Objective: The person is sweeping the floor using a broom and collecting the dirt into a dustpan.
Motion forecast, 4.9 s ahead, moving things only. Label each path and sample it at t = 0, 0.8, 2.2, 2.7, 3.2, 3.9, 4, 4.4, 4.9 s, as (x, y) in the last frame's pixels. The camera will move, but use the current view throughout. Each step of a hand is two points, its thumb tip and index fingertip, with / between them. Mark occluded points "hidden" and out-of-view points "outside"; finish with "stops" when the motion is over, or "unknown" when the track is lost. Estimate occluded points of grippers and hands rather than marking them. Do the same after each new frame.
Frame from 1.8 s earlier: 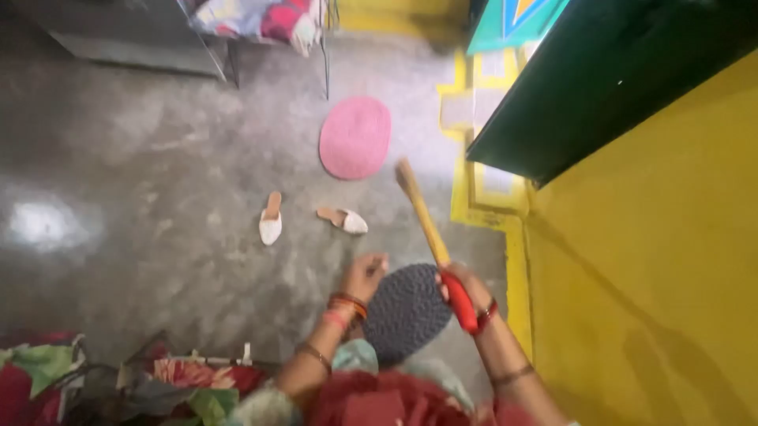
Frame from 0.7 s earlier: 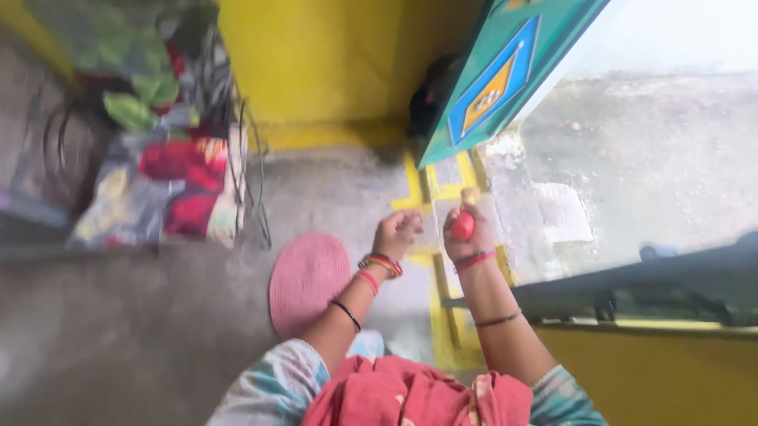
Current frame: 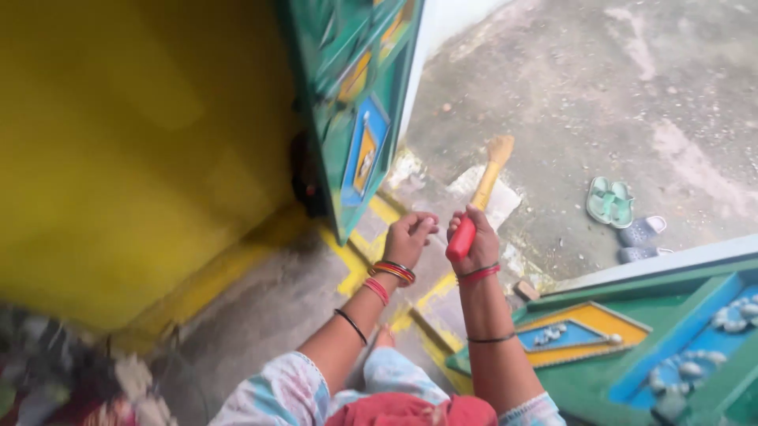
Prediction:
grass broom with yellow and red handle: (482, 195) (583, 54) outside outside outside outside outside outside outside
left hand: (430, 221)/(436, 220) (566, 36)/(567, 46) outside outside outside outside outside outside outside
right hand: (472, 207)/(466, 211) (562, 63)/(557, 67) outside outside outside outside outside outside outside

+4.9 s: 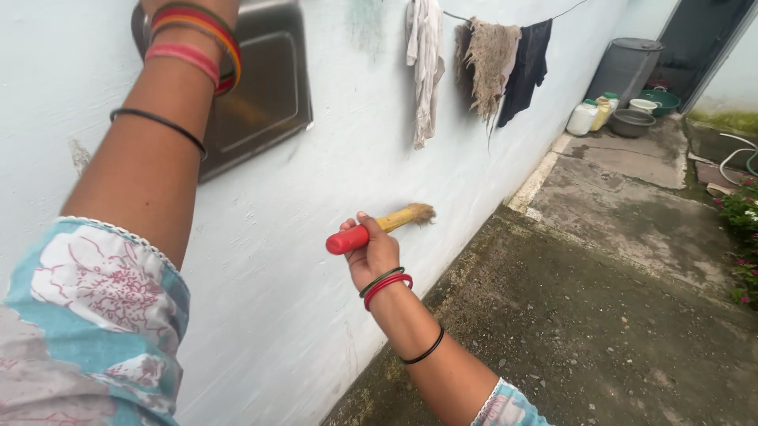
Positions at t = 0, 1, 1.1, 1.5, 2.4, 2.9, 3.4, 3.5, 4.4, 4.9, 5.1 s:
grass broom with yellow and red handle: (384, 225) (509, 346) (506, 365) outside hidden hidden hidden hidden hidden hidden hidden
steel dustpan: (246, 80) (454, 327) (448, 337) outside hidden hidden hidden hidden hidden hidden hidden
left hand: outside/(229, 5) (445, 331)/(461, 324) (444, 346)/(466, 343) outside unknown
right hand: (362, 213)/(360, 217) (487, 326)/(488, 326) (486, 348)/(486, 349) outside unknown

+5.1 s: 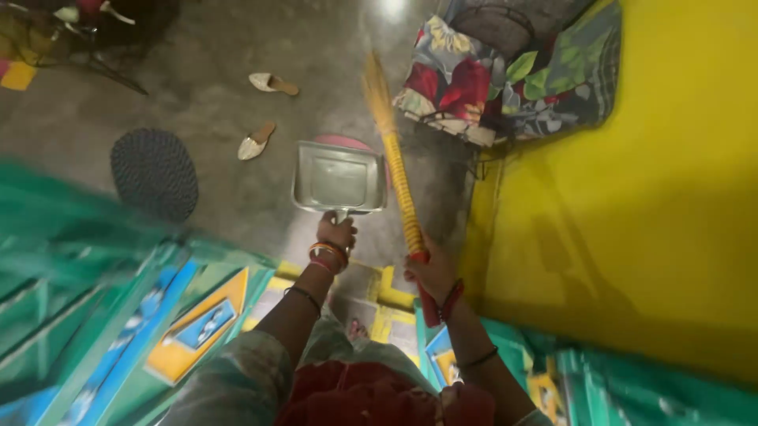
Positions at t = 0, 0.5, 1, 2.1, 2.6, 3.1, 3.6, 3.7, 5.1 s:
grass broom with yellow and red handle: (402, 189) (367, 118) (316, 82) (269, 53) (258, 64) (234, 102) (243, 129) (244, 143) (56, 161)
steel dustpan: (340, 181) (294, 129) (242, 114) (196, 114) (214, 112) (206, 131) (195, 171) (192, 177) (68, 195)
left hand: (351, 218)/(341, 209) (311, 153)/(309, 154) (269, 132)/(263, 132) (229, 121)/(222, 128) (249, 115)/(241, 129) (242, 128)/(236, 143) (231, 161)/(226, 175) (228, 166)/(223, 180) (107, 174)/(107, 188)
right hand: (405, 260)/(414, 227) (385, 175)/(385, 145) (357, 116)/(351, 100) (311, 66)/(304, 60) (294, 69)/(291, 66) (264, 102)/(265, 99) (274, 127)/(275, 127) (270, 137)/(272, 136) (81, 110)/(79, 118)

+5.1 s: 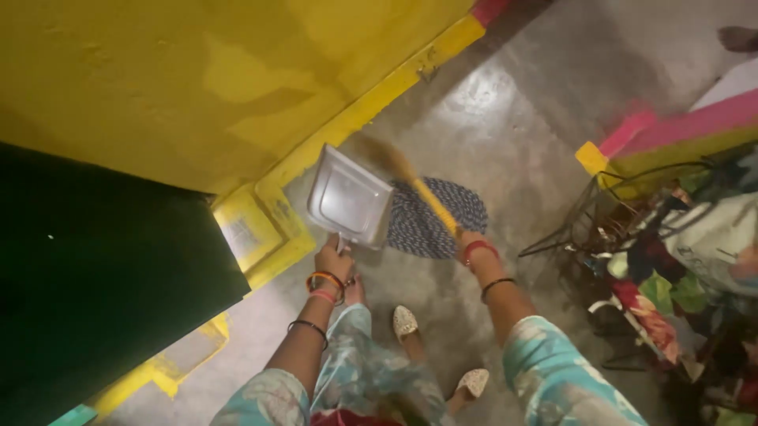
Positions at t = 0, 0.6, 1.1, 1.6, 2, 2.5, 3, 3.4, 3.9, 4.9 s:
grass broom with yellow and red handle: (424, 193) (450, 180) (460, 166) (468, 157) (469, 164) (456, 172) (440, 184) (447, 190) (461, 181) (564, 97)
steel dustpan: (351, 201) (392, 170) (435, 184) (430, 170) (439, 171) (428, 179) (410, 201) (417, 204) (424, 201) (445, 153)
left hand: (348, 252)/(341, 237) (396, 209)/(380, 199) (449, 224)/(434, 216) (446, 205)/(438, 201) (454, 204)/(450, 203) (440, 216)/(430, 211) (418, 240)/(406, 232) (424, 241)/(413, 233) (430, 237)/(420, 229) (462, 187)/(449, 184)
right hand: (464, 250)/(462, 238) (500, 219)/(494, 213) (531, 221)/(519, 204) (529, 209)/(519, 192) (531, 222)/(520, 208) (506, 224)/(500, 211) (480, 244)/(477, 231) (488, 250)/(484, 229) (511, 240)/(505, 222) (600, 178)/(603, 171)

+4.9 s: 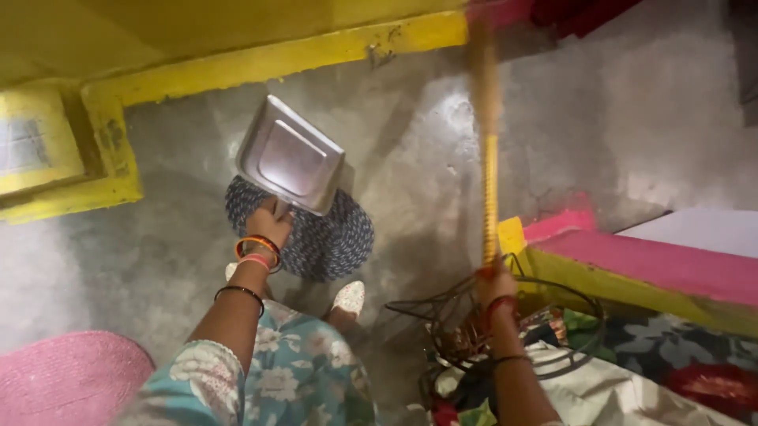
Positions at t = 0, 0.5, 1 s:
grass broom with yellow and red handle: (489, 154) (494, 144) (416, 153)
steel dustpan: (291, 156) (296, 125) (299, 120)
left hand: (291, 212)/(282, 199) (288, 164)/(280, 152) (283, 149)/(283, 141)
right hand: (480, 268)/(489, 260) (478, 207)/(488, 206) (426, 244)/(438, 227)

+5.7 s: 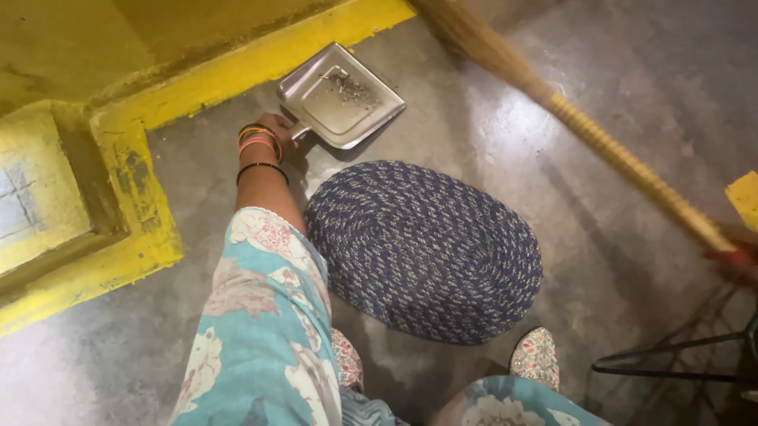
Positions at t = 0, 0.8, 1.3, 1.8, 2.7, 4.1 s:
grass broom with yellow and red handle: (551, 101) (512, 132) (512, 132) (512, 132) (565, 104) (500, 115)
steel dustpan: (340, 98) (335, 105) (335, 113) (331, 106) (332, 110) (325, 130)
dark blue braided oval mat: (422, 251) (419, 250) (442, 242) (530, 184) (662, 98) (662, 98)
left hand: (296, 146)/(290, 130) (293, 168)/(280, 159) (287, 165)/(276, 158) (286, 163)/(274, 155) (291, 160)/(281, 154) (305, 199)/(297, 184)
right hand: (690, 260)/(686, 229) (524, 251)/(532, 227) (543, 219)/(542, 198) unknown

